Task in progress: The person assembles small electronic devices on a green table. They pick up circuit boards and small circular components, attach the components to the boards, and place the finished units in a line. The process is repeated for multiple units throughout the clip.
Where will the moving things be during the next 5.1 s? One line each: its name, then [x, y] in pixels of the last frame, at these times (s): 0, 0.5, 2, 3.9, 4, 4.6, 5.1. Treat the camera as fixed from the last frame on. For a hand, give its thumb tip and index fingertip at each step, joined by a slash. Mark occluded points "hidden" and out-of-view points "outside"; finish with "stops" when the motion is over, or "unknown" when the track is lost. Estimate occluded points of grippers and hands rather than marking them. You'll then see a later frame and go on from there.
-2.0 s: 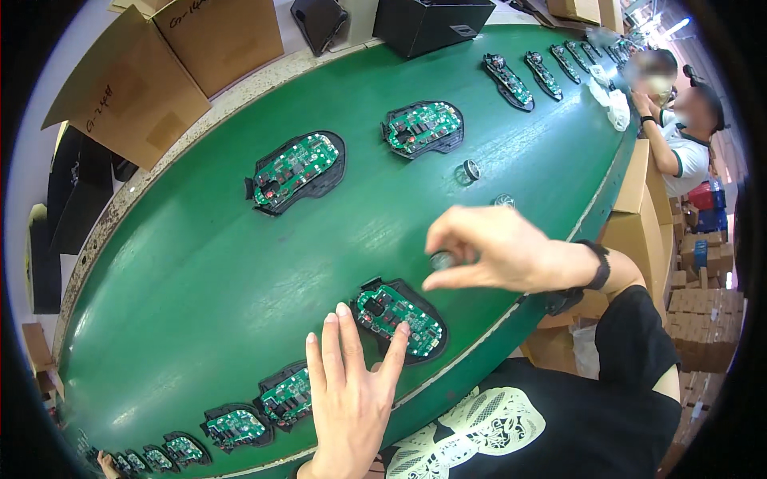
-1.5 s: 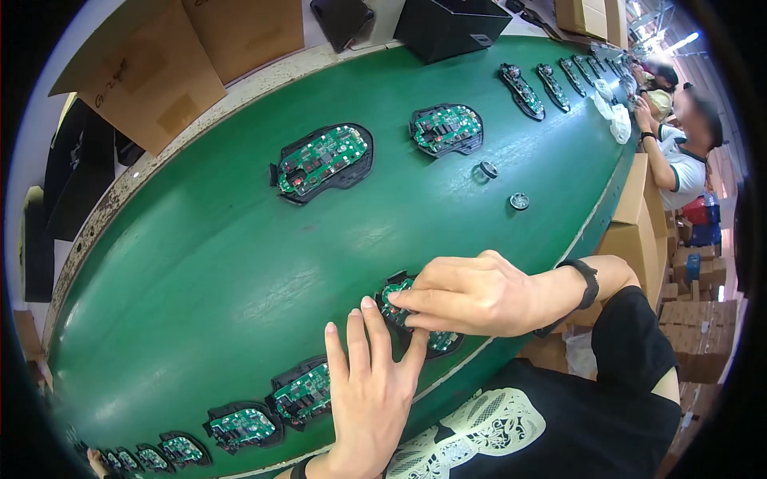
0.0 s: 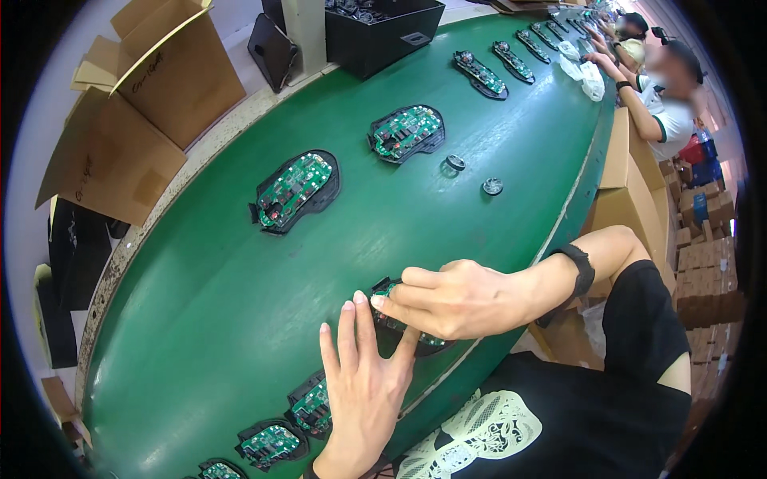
mouse base with green circuit board: [407, 316] [414, 320] [397, 339] [462, 95] stops
mouse base with green circuit board: [319, 402] [319, 402] [319, 402] [319, 402] [319, 402] [319, 402] [341, 385]
mouse base with green circuit board: [296, 190] [296, 190] [296, 190] [296, 190] [296, 190] [179, 353] [197, 345]
small black scroll wheel: [493, 187] [493, 187] [493, 187] [493, 187] [493, 187] [447, 229] [404, 267]
left hand: [399, 363]/[408, 325] [395, 363]/[374, 314] [376, 369]/[397, 339] [383, 195]/[395, 145] [374, 201]/[387, 152] [253, 396]/[213, 351] [323, 408]/[331, 368]
right hand: [416, 315]/[385, 293] [416, 310]/[381, 290] [432, 338]/[426, 331] [474, 141]/[475, 103] [475, 153]/[473, 114] [375, 281]/[339, 268] [383, 298]/[345, 272]

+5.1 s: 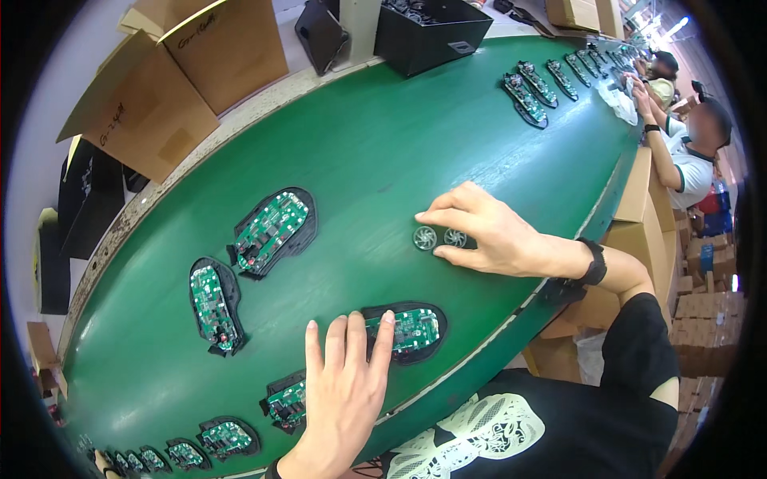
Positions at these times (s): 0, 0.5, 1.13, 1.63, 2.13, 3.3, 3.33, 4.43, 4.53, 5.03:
mouse base with green circuit board: [398, 333] [401, 329] [389, 348] [367, 346] [369, 323] [375, 314] [374, 313] [354, 326] [357, 330] [350, 333]
small black scroll wheel: [424, 238] [416, 246] [374, 341] hidden hidden [348, 333] [348, 332] hidden hidden hidden
small black scroll wheel: [455, 238] [455, 231] [455, 222] stops
left hand: [366, 364]/[386, 317] [364, 372]/[403, 339] [363, 380]/[391, 348] [357, 379]/[376, 344] [359, 365]/[375, 332] [357, 366]/[364, 322] [358, 361]/[369, 320] [336, 355]/[362, 329] [339, 356]/[364, 332] [338, 360]/[354, 341]
right hand: [445, 253]/[420, 219] [434, 258]/[412, 244] [397, 349]/[363, 329] [387, 349]/[342, 330] [384, 338]/[353, 312] [419, 333]/[406, 287] [418, 334]/[405, 286] [398, 342]/[377, 299] [400, 345]/[382, 305] [392, 349]/[373, 314]

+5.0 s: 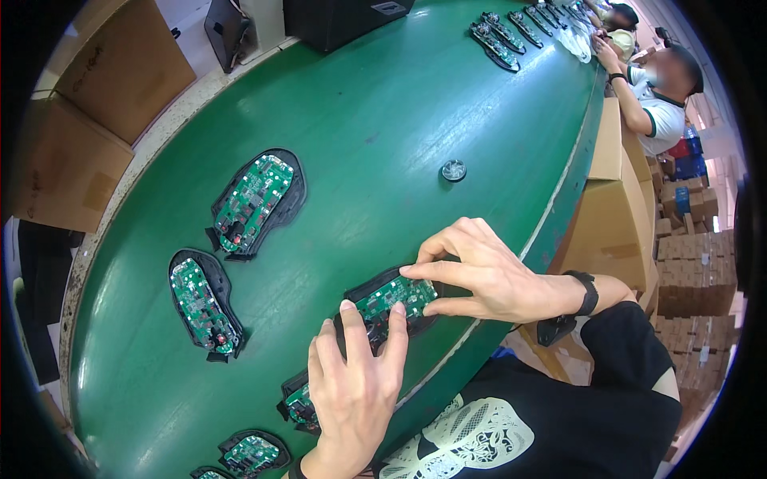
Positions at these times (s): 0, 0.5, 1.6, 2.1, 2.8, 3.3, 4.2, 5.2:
mouse base with green circuit board: [388, 303] [389, 302] [402, 333] [487, 191] [532, 48] [545, 36] [554, 64] [539, 13]
mouse base with green circuit board: [304, 401] [304, 401] [304, 401] [304, 401] [498, 184] [537, 152] hidden [535, 145]
left hand: [376, 340]/[391, 313] [374, 340]/[390, 311] [378, 385]/[386, 331] [486, 243]/[482, 151] [560, 125]/[548, 84] [579, 86]/[570, 64] [564, 66]/[561, 55] [579, 88]/[570, 63]
right hand: [433, 312]/[408, 275] [432, 311]/[407, 275] [451, 345]/[414, 306] [533, 191]/[509, 142] [560, 56]/[549, 27] [566, 41]/[555, 19] [569, 56]/[568, 50] [552, 19]/[556, 17]

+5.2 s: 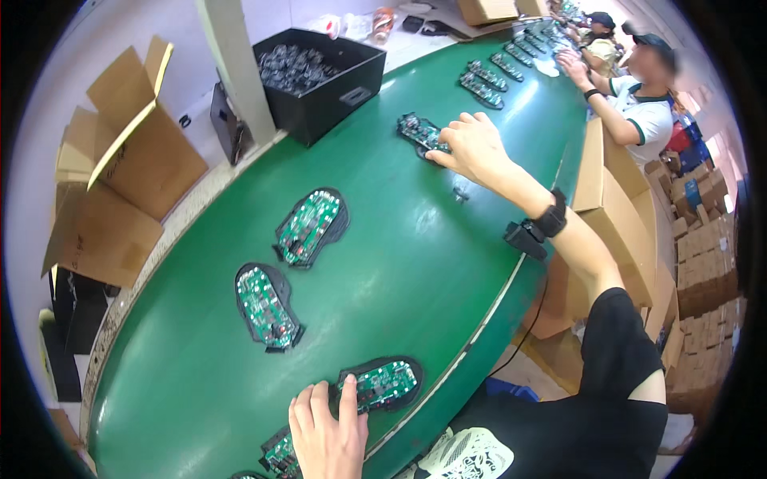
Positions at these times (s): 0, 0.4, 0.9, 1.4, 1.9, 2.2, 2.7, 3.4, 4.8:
mouse base with green circuit board: [379, 384] [376, 384] [374, 382] [363, 389] [358, 385] [362, 382] [360, 379] [356, 386] [359, 386]
small black scroll wheel: [460, 192] [460, 217] [420, 273] hidden hidden hidden [334, 397] hidden hidden
left hand: [360, 417]/[350, 377] [340, 412]/[342, 372] [334, 431]/[351, 396] [340, 428]/[348, 398] [339, 424]/[347, 396] [342, 426]/[346, 396] [339, 424]/[346, 397] [318, 431]/[340, 394] [346, 425]/[351, 391]
right hand: [434, 160]/[447, 148] [453, 228]/[446, 205] [420, 293]/[402, 269] [329, 413]/[308, 401] [351, 403]/[315, 392] [353, 401]/[324, 382] [367, 398]/[335, 389] [373, 387]/[365, 381] [386, 386]/[362, 382]

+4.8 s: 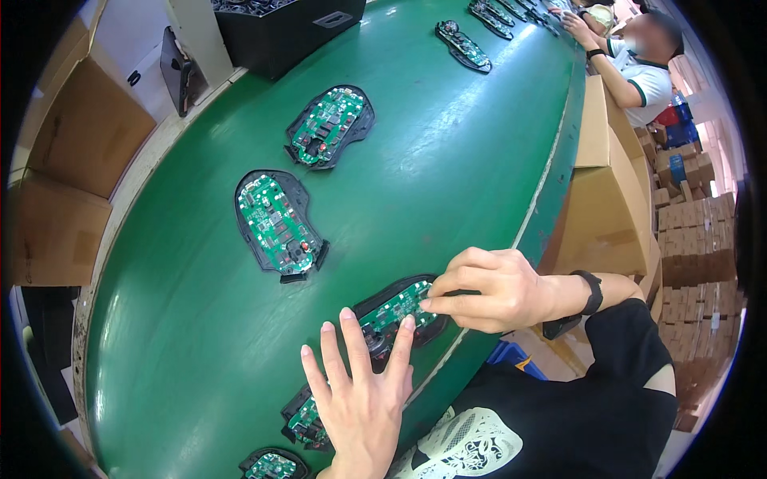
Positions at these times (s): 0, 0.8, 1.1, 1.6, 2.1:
mouse base with green circuit board: [397, 317] [403, 316] [405, 306] [404, 316] [434, 48]
mouse base with green circuit board: [313, 418] [313, 418] [313, 418] [329, 405] [328, 416]
left hand: [396, 369]/[408, 319] [391, 362]/[411, 317] [395, 353]/[412, 310] [343, 411]/[287, 353] [337, 478]/[289, 447]
right hand: [452, 306]/[428, 302] [458, 297]/[434, 265] [450, 315]/[419, 267] [448, 331]/[419, 269] [419, 98]/[442, 49]

